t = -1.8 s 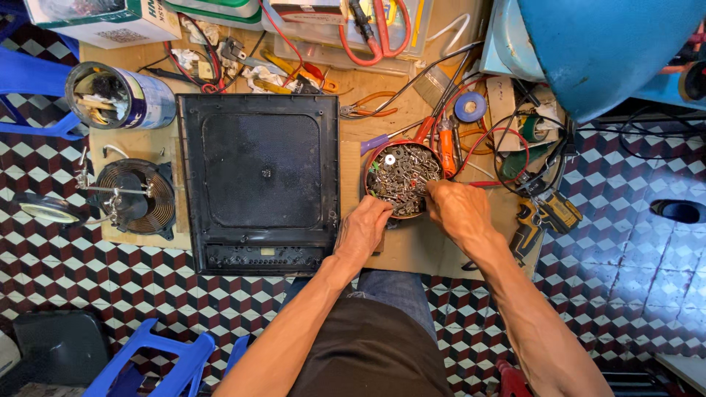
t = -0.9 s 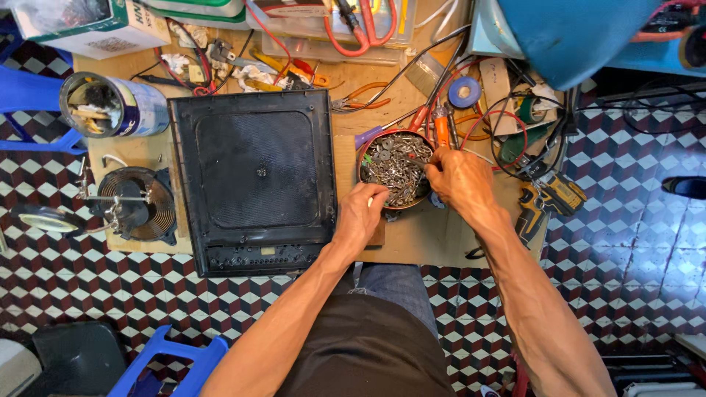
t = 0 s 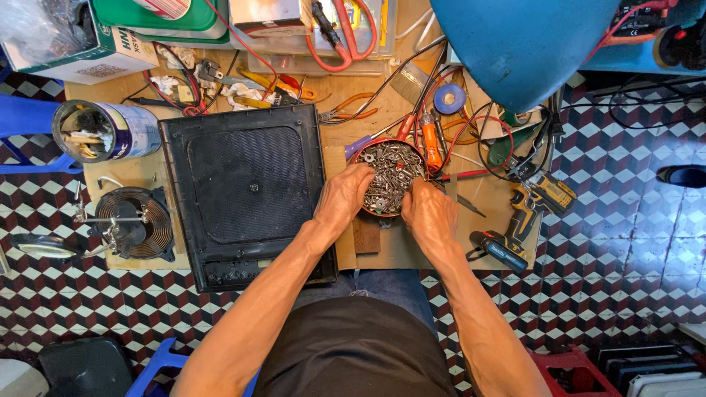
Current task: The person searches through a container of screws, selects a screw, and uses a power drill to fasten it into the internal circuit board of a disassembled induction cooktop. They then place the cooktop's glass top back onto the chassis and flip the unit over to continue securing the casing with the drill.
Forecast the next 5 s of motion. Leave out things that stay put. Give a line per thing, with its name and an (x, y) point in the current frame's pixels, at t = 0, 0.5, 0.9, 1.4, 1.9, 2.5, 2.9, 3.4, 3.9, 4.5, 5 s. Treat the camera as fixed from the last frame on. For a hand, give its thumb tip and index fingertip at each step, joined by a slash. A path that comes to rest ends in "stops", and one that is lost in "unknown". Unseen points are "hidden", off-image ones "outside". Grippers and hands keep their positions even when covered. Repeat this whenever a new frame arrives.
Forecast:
metal tweezers: hidden hidden hidden hidden hidden (422, 220) (477, 181) (433, 163) (417, 152) (427, 160) (420, 158)
small white stick: (354, 197) (349, 190) (347, 192) (346, 193) (348, 192) (338, 192) (339, 208) (363, 230) hidden hidden hidden
left hand: (372, 177)/(371, 172) (364, 180)/(363, 174) (364, 182)/(363, 177) (364, 181)/(363, 176) (365, 177)/(365, 175) (355, 177)/(356, 176) (355, 192)/(358, 191) (371, 219)/(369, 217) (380, 216)/(374, 210) (382, 220)/(376, 215) (383, 220)/(377, 217)
right hand: (408, 193)/(417, 196) (410, 208)/(417, 207) (399, 193)/(407, 195) (387, 208)/(394, 205) (402, 189)/(409, 192) (429, 216)/(416, 208) (449, 190)/(441, 185) (417, 176)/(416, 167) (402, 162)/(400, 158) (409, 168)/(410, 164) (404, 166)/(404, 160)

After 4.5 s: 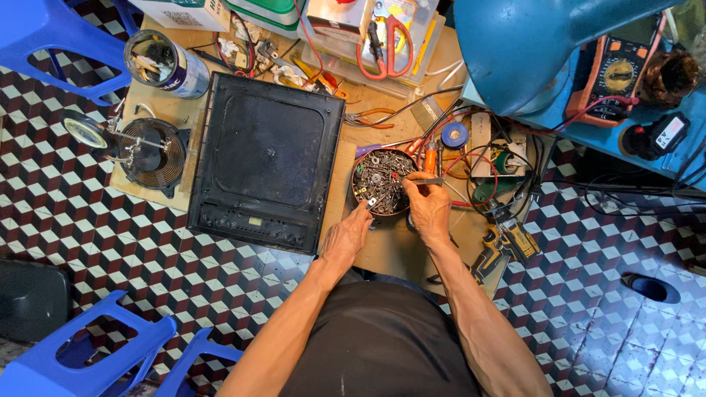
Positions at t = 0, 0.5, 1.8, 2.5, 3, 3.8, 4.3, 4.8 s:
metal tweezers: (422, 181) (417, 178) (410, 179) (417, 170) (396, 176) (413, 179) (409, 164) (449, 181)
right hand: (406, 183)/(407, 180) (402, 180)/(403, 176) (396, 182)/(397, 179) (404, 172)/(406, 168) (387, 178)/(388, 172) (399, 186)/(402, 176) (398, 169)/(400, 163) (431, 176)/(429, 174)

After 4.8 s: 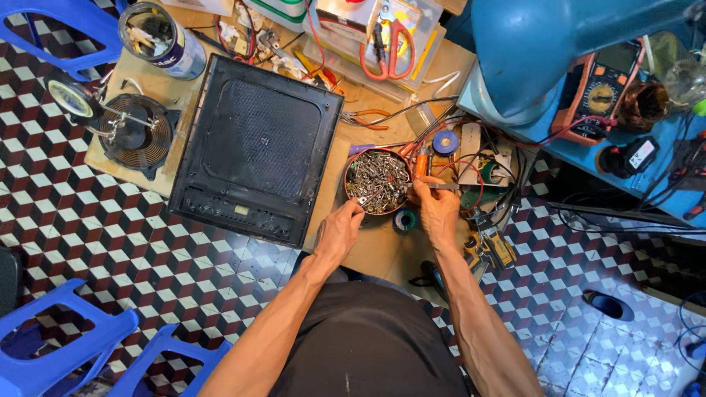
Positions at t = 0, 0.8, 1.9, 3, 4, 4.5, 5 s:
metal tweezers: (437, 185) (402, 175) (406, 182) (417, 180) (413, 185) (399, 183) (383, 187)
left hand: (362, 213)/(359, 205) (364, 227)/(363, 219) (364, 229)/(362, 222) stops
right hand: (421, 179)/(419, 177) (388, 175)/(386, 173) (392, 185)/(391, 180) (405, 182)/(406, 176) (401, 188)/(403, 182) (389, 184)/(389, 177) (376, 189)/(379, 181)

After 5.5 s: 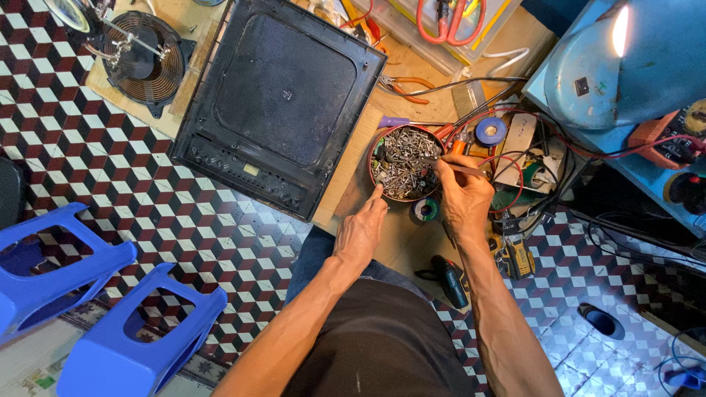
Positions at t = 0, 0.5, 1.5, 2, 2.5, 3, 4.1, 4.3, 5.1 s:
metal tweezers: (459, 168) (441, 160) (468, 172) (456, 213) (403, 202) (406, 221) (423, 204) (403, 226) (436, 227)
small white stick: hidden hidden (365, 211) (349, 196) hidden hidden hidden (372, 180) (342, 161)
left hand: (384, 211)/(378, 209) (382, 212)/(375, 210) (380, 205)/(376, 194) (376, 188)/(378, 194) (378, 189)/(377, 212) (388, 165)/(389, 163) (385, 161)/(388, 156) (391, 185)/(393, 184) (369, 162)/(364, 170)
right hand: (441, 165)/(444, 160) (422, 156)/(421, 152) (450, 165)/(448, 163) (461, 207)/(452, 202) (390, 198)/(383, 192) (395, 212)/(395, 211) (411, 199)/(414, 198) (401, 211)/(401, 207) (461, 221)/(437, 217)

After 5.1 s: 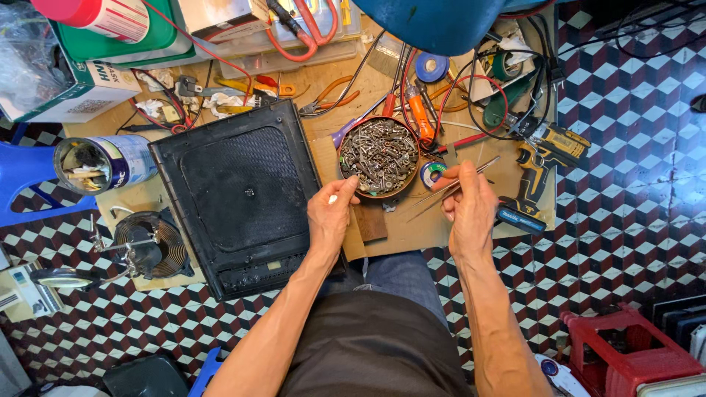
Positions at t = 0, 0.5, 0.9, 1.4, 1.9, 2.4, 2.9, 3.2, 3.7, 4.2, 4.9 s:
metal tweezers: (452, 187) (433, 177) (425, 168) (444, 169) (439, 170) (389, 200) (415, 210) (394, 190) (371, 199) (407, 188) (456, 166)
small white stick: (333, 198) (340, 213) (337, 220) (336, 218) (341, 218) (338, 217) (337, 211) (337, 209) (335, 209) (329, 210) (353, 220)
left hand: (353, 182)/(357, 189) (357, 199)/(361, 194) (354, 204)/(358, 204) (354, 202)/(359, 204) (361, 205)/(365, 207) (354, 203)/(359, 204) (351, 195)/(355, 197) (351, 194)/(353, 194) (351, 193)/(355, 194) (348, 194)/(352, 197) (358, 188)/(366, 193)
right hand: (469, 166)/(447, 178) (414, 175)/(426, 172) (409, 163)/(419, 164) (436, 162)/(444, 164) (423, 167)/(432, 165) (384, 199)/(388, 189) (402, 203)/(408, 190) (384, 183)/(384, 173) (370, 210)/(365, 188) (413, 199)/(412, 187) (407, 204)/(405, 191)

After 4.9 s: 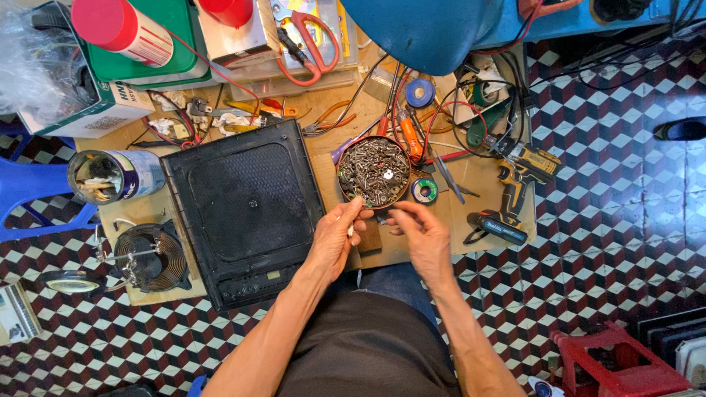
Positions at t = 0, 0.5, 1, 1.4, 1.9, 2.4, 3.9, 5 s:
small white stick: (350, 230) (355, 220) (366, 209) hidden hidden hidden hidden hidden
small metal screw: (363, 202) (384, 206) (391, 201) (408, 198) (429, 194) (410, 180) (399, 190) (396, 189)
left hand: (355, 201)/(362, 206) (376, 208)/(381, 215) (386, 197)/(378, 185) (433, 158)/(433, 143) (426, 202)/(425, 195) (402, 188)/(409, 182) (398, 204)/(400, 192) (383, 209)/(387, 192)
right hand: (401, 215)/(398, 204) (390, 212)/(388, 210) (411, 199)/(408, 201) (461, 193)/(459, 195) (438, 190)/(430, 194) (420, 184)/(411, 180) (406, 195)/(400, 175) (403, 193)/(405, 184)

